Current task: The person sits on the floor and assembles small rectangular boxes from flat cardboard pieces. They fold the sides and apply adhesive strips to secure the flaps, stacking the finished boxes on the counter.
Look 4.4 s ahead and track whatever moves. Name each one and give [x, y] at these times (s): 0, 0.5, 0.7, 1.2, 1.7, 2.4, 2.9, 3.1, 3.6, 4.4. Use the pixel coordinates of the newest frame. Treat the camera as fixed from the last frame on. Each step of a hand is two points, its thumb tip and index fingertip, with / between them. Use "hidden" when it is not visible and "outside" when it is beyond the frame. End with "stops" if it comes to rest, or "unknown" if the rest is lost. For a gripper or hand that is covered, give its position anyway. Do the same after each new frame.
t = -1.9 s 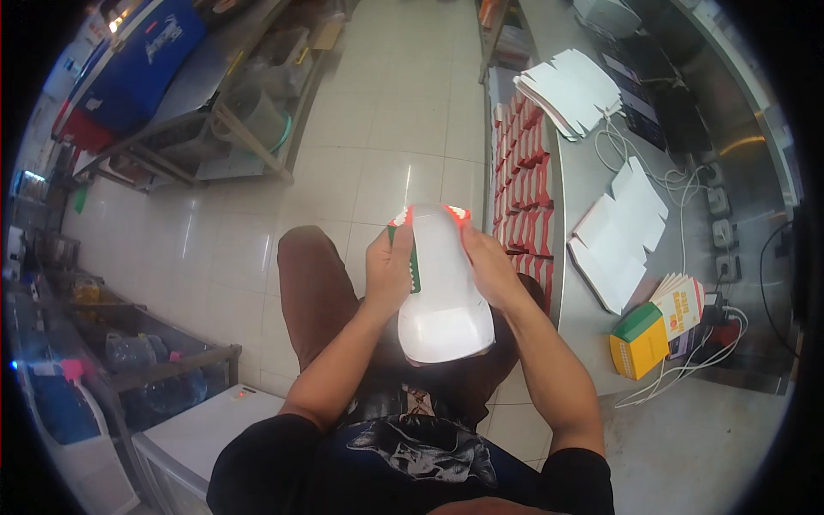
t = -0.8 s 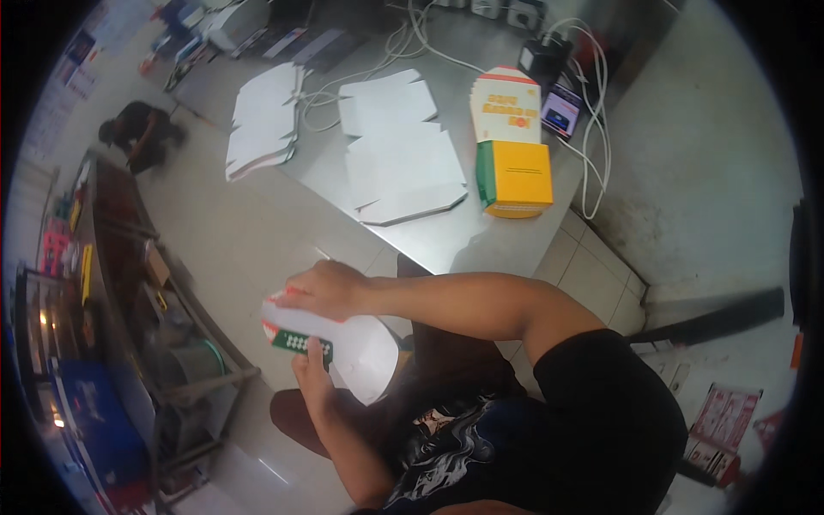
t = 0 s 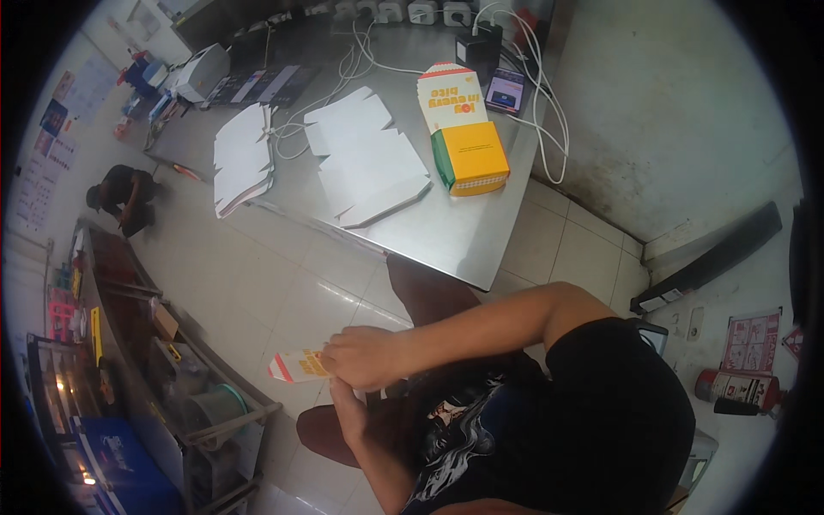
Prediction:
yellow and white printed cardboard box: [313, 366] [360, 360] [366, 354] [363, 361] [364, 330] [457, 135] [461, 148] [466, 157] [457, 126] [457, 126]
left hand: [334, 372]/[338, 352] [341, 378]/[338, 361] [379, 383]/[340, 358] [371, 383]/[332, 361] [361, 340]/[318, 312] [455, 137]/[411, 130] [447, 144]/[412, 136] [451, 142]/[418, 134] [388, 229]/[379, 194] [378, 206]/[374, 200]
right hand: [341, 378]/[339, 366] [382, 369]/[371, 354] [376, 349]/[364, 325] [376, 345]/[359, 330] [388, 326]/[380, 264] [464, 133]/[476, 120] [445, 115]/[449, 99] [436, 123]/[437, 123] [456, 183]/[449, 178] [439, 243]/[441, 246]

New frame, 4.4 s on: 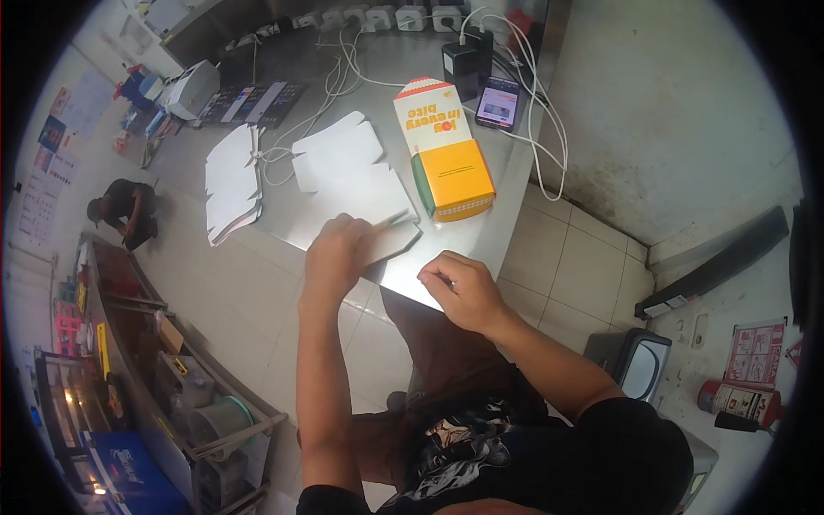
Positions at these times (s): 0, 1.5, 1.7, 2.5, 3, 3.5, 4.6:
white cardboard box blank with printed outside: [353, 184] [344, 353] [336, 354] [300, 391] [300, 386] [285, 395] [359, 343]
left hand: [366, 237]/[362, 231] [391, 385]/[385, 381] [374, 378]/[376, 378] [350, 388]/[351, 387] [350, 393]/[345, 389] [346, 396]/[338, 390] [399, 374]/[388, 364]
right hand: [427, 277]/[430, 279] [382, 360]/[385, 365] [376, 359]/[373, 355] [359, 379]/[357, 376] [353, 391]/[351, 385] [353, 397]/[351, 391] [383, 364]/[378, 342]

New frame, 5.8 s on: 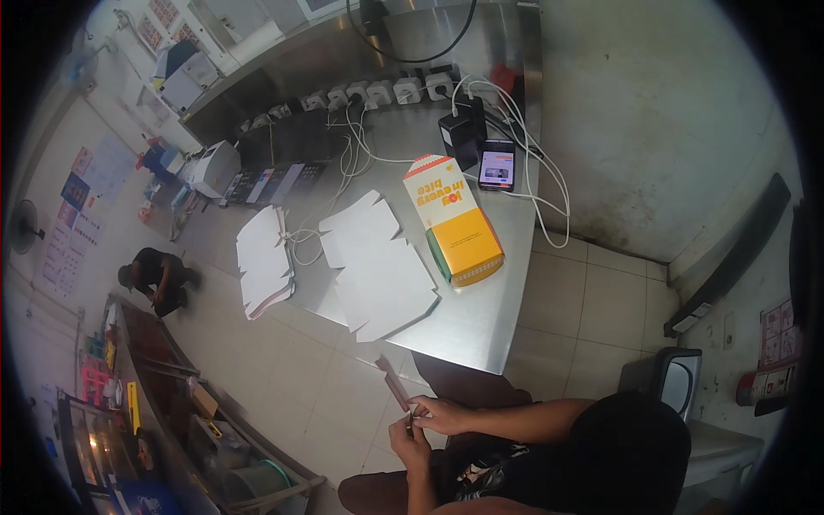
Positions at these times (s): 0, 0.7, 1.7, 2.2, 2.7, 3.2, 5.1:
white cardboard box blank with printed outside: [399, 391] [395, 416] [384, 423] [365, 431] [353, 459] [327, 452] [301, 420]
left hand: [415, 422]/[412, 420] [420, 425]/[418, 426] [389, 425]/[384, 426] [360, 427]/[353, 426] [360, 429]/[349, 425] [334, 422]/[325, 415] [311, 401]/[310, 391]
right hand: [415, 424]/[410, 404] [416, 409]/[423, 408] [408, 435]/[392, 416] [382, 420]/[375, 410] [350, 430]/[338, 417] [332, 415]/[329, 410] [318, 397]/[319, 396]

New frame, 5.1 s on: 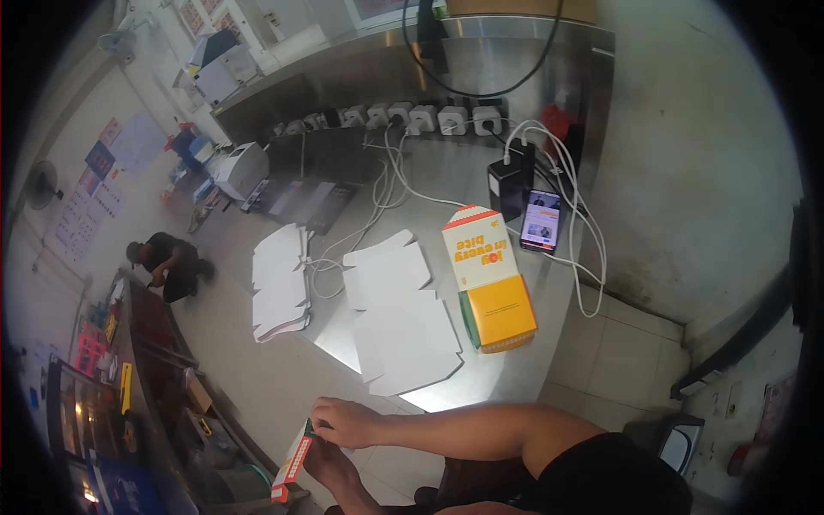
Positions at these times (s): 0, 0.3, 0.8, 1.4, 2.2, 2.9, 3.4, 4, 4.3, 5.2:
white cardboard box blank with printed outside: [299, 453] [293, 454] [301, 455] [359, 453] [356, 462] [351, 452] [350, 456] [352, 459] [351, 458] [346, 467]
left hand: [311, 436]/[312, 425] [311, 434]/[310, 424] [325, 437]/[303, 428] [346, 435]/[343, 427] [319, 442]/[320, 443] [311, 437]/[314, 433] [307, 442]/[305, 436] [308, 442]/[305, 437] [305, 444]/[301, 436] [300, 447]/[294, 436]

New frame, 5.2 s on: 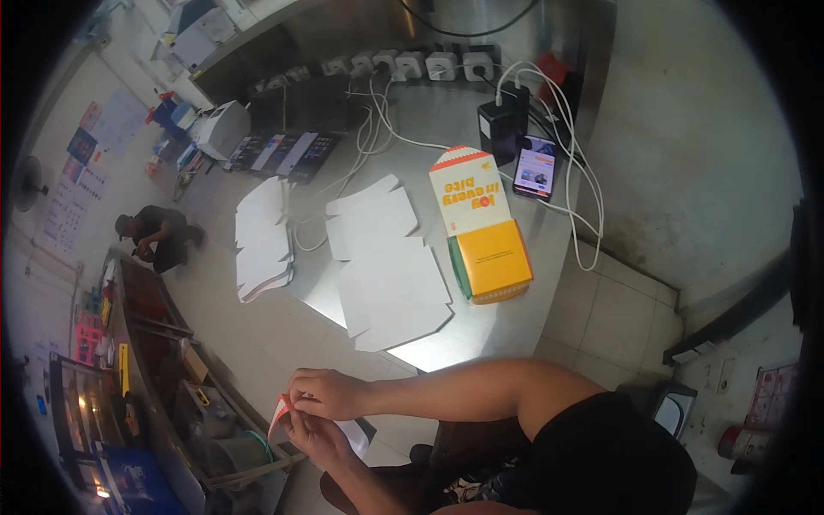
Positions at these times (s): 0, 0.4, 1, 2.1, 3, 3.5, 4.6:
white cardboard box blank with printed outside: [337, 427] [347, 416] [263, 408] [266, 397] [279, 442] [275, 433] [281, 446]
left hand: [290, 409]/[284, 397] [294, 411]/[292, 401] [316, 439]/[312, 436] [328, 398]/[315, 397] [294, 404]/[300, 399] [302, 399]/[308, 392] [301, 411]/[294, 395]
right hand: [299, 404]/[301, 401] [303, 401]/[298, 391] [289, 365]/[311, 377] [312, 383]/[312, 381] [301, 409]/[301, 404] [306, 393]/[309, 388] [299, 406]/[306, 404]

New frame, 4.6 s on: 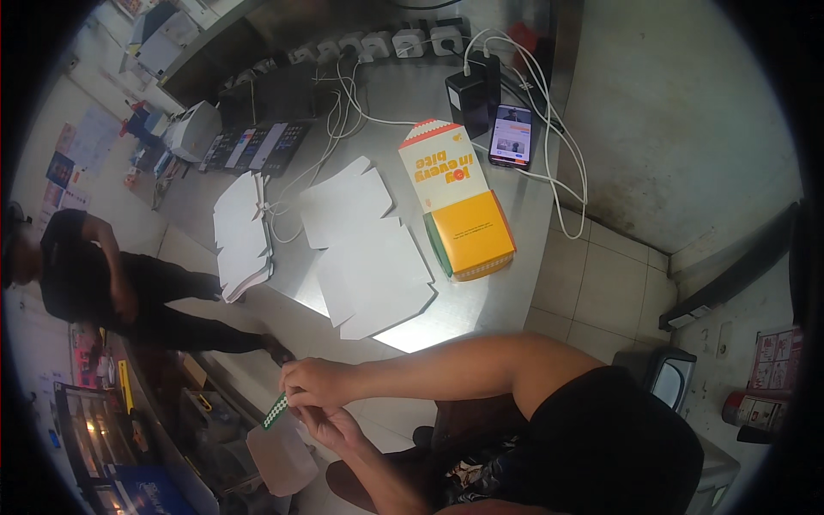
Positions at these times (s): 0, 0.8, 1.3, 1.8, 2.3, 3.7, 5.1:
white cardboard box blank with printed outside: [281, 445] [284, 455] [277, 451] [282, 452] [279, 443] [321, 425] [354, 459]
left hand: [296, 408]/[287, 392] [308, 418]/[305, 407] [310, 418]/[306, 413] [304, 417]/[302, 410] [306, 419]/[302, 411] [370, 426]/[350, 425] [351, 438]/[347, 433]
right hand: [292, 404]/[300, 400] [311, 417]/[314, 411] [309, 415]/[314, 408] [310, 415]/[312, 409] [314, 413]/[309, 404] [316, 394]/[318, 393] [346, 435]/[335, 433]

